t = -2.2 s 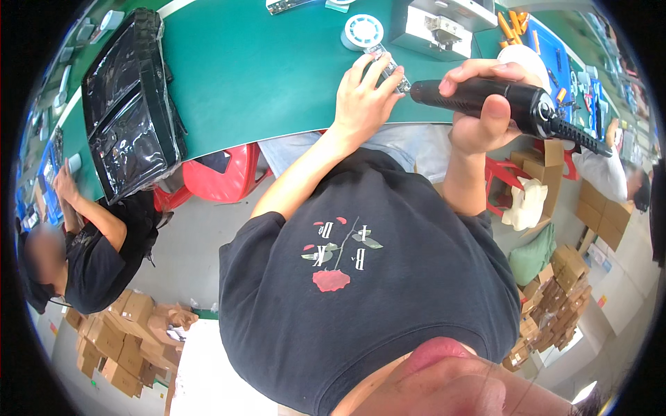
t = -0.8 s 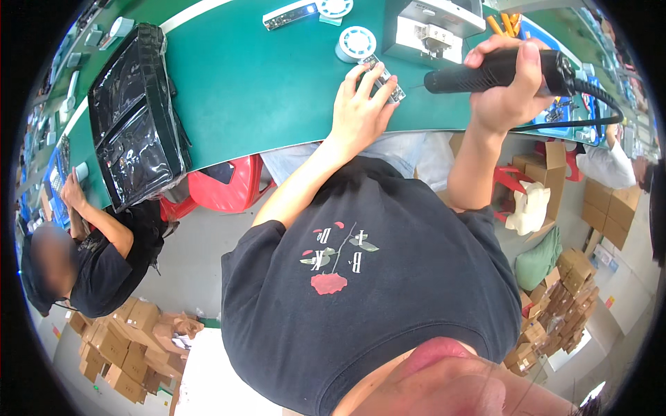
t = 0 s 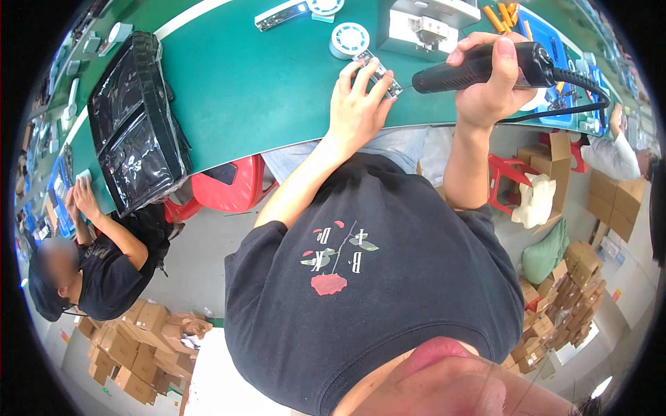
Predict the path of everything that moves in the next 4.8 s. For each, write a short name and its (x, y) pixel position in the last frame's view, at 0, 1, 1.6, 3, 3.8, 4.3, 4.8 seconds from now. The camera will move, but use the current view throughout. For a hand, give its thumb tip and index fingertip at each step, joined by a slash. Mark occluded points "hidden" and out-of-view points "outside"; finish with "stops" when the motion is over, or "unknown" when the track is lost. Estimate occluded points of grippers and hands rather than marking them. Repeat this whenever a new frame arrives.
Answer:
black electric screwdriver: (482, 70) (509, 16) (429, 7) (413, 19) (465, 101) (450, 109) (452, 116)
light blue handheld fan: (362, 56) (362, 57) (363, 56) (363, 57) (362, 55) (354, 58) outside
left hand: (390, 100)/(392, 77) (388, 100)/(390, 77) (390, 100)/(391, 77) (390, 100)/(392, 79) (397, 95)/(389, 65) (386, 70)/(367, 59) outside
right hand: (505, 42)/(491, 40) outside outside outside (456, 58)/(453, 62) (446, 72)/(441, 76) (446, 89)/(443, 85)

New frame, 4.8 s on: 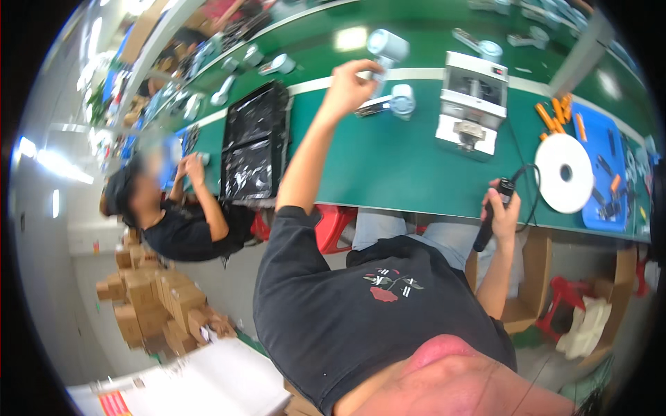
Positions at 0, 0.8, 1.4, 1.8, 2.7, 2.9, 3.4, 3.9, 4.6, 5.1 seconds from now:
black electric screwdriver: (493, 214) (492, 216) (498, 215) (498, 218) (500, 213) (501, 208) (499, 213) (510, 198) (487, 97) (486, 131)
light blue handheld fan: (383, 62) (380, 32) (380, 32) (380, 32) (380, 32) hidden hidden hidden hidden hidden
light blue handheld fan: (479, 46) (485, 51) (485, 55) (497, 56) (408, 179) (424, 181) (429, 178) stops
left hand: (376, 85)/(381, 75) (467, 46)/(491, 36) (476, 53)/(476, 50) (483, 54)/(488, 51) (409, 188)/(399, 186) (430, 196)/(416, 193) (429, 217)/(426, 188) (432, 224)/(434, 198) stops
right hand: (490, 189)/(491, 185) (487, 194)/(489, 188) (498, 190)/(498, 183) (501, 193)/(499, 185) (508, 178)/(503, 176) (505, 175)/(501, 177) (500, 180)/(500, 181) (523, 166)/(519, 161) (484, 52)/(487, 62) (496, 95)/(501, 93)

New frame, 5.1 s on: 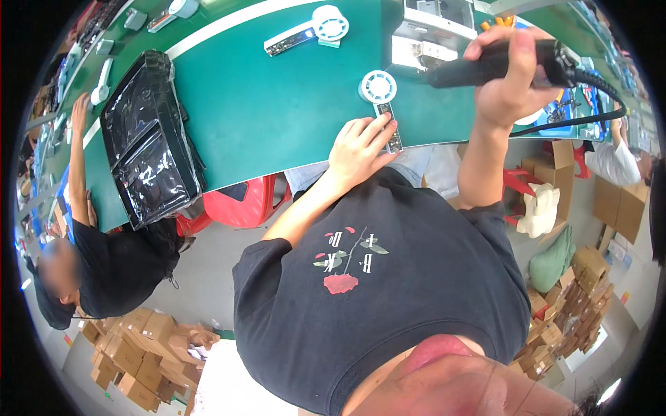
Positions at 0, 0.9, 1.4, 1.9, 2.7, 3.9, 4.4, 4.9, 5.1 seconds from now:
black electric screwdriver: (497, 66) (479, 87) (459, 90) (458, 88) (454, 90) (462, 123) (453, 128) (443, 150) (443, 148)
light blue handheld fan: (382, 105) (384, 106) (384, 105) (383, 105) (382, 105) (370, 84) stops
left hand: (392, 152)/(393, 124) (392, 152)/(394, 124) (394, 151)/(394, 123) (394, 152)/(395, 123) (393, 149)/(395, 122) (392, 129)/(388, 100) stops
right hand: (521, 34)/(517, 29) (473, 52)/(490, 48) (453, 61)/(468, 47) (450, 56)/(464, 43) (450, 64)/(464, 48) (463, 100)/(480, 87) (427, 120)/(458, 94) (416, 163)/(447, 118) (414, 172)/(444, 120)

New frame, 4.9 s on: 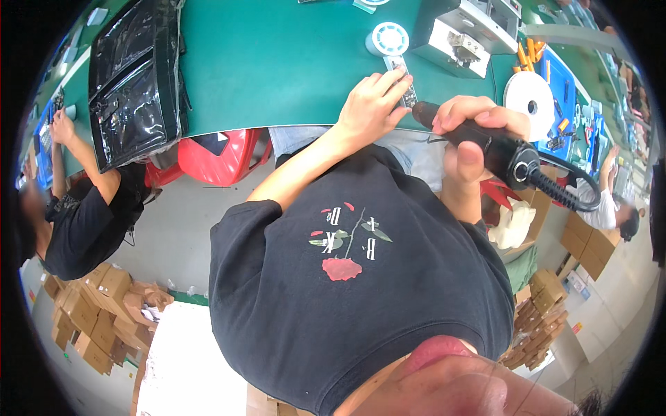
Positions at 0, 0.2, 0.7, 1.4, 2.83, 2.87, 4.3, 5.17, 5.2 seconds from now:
black electric screwdriver: (479, 140) (479, 139) (556, 64) (554, 84) (506, 118) (506, 118) (515, 64) (477, 43) (477, 43)
right hand: (449, 146)/(488, 111) (446, 155)/(485, 112) (598, 52)/(588, 48) (593, 72)/(586, 69) (517, 94)/(535, 93) (517, 94)/(535, 93) (536, 29)/(535, 31) (479, 1)/(484, 10) (476, 0)/(482, 10)

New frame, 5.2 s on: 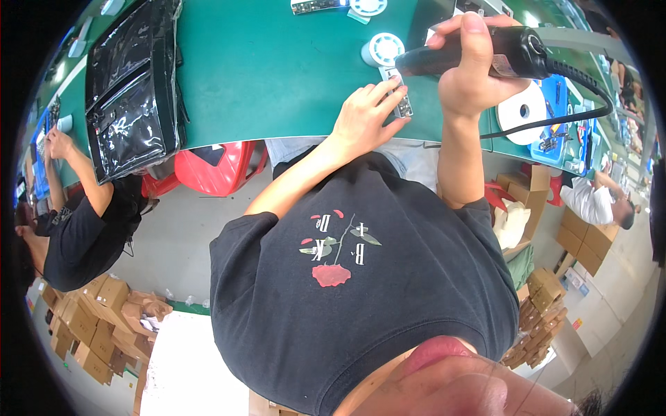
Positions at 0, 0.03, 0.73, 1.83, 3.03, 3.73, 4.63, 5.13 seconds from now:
black electric screwdriver: (470, 57) (470, 57) (462, 56) (494, 131) (458, 144) (459, 142) stops
light blue handheld fan: (389, 70) (389, 70) (390, 70) (391, 70) outside outside outside hidden
light blue handheld fan: hidden hidden hidden hidden outside outside (384, 88) (369, 94)
left hand: (404, 119)/(404, 89) (404, 119)/(404, 89) (404, 120)/(404, 89) (409, 114)/(402, 74) outside outside (396, 109)/(386, 57) (374, 111)/(368, 94)
right hand: (473, 15)/(477, 24) (469, 15)/(475, 23) (427, 30)/(460, 17) (484, 106)/(491, 98) (465, 116)/(464, 114) (466, 112)/(465, 110) (466, 115)/(467, 111) (463, 118)/(462, 114)

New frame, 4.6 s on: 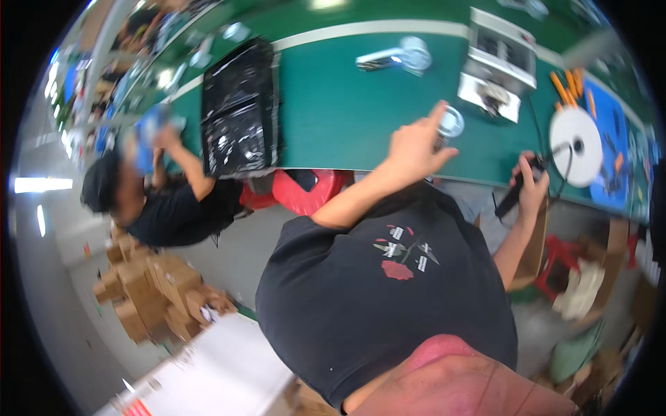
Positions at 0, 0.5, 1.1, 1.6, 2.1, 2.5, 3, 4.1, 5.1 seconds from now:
black electric screwdriver: (519, 187) (520, 188) (520, 188) (522, 189) (523, 190) (527, 185) (523, 194) (552, 159) (485, 183)
light blue handheld fan: (444, 134) (433, 140) (434, 141) (443, 140) (452, 141) (453, 141) (459, 139) (449, 143) (453, 142)
left hand: (452, 152)/(440, 105) (433, 154)/(428, 139) (436, 155)/(430, 139) (443, 157)/(431, 148) (459, 158)/(448, 147) (459, 184)/(456, 153) (450, 190)/(452, 161) (455, 189)/(454, 159) (458, 186)/(458, 157)
right hand: (522, 157)/(524, 155) (518, 160)/(518, 157) (517, 160)/(519, 158) (520, 160)/(519, 157) (528, 157)/(528, 155) (532, 151)/(530, 151) (529, 160)/(527, 157) (550, 131)/(550, 121) (463, 160)/(471, 161)

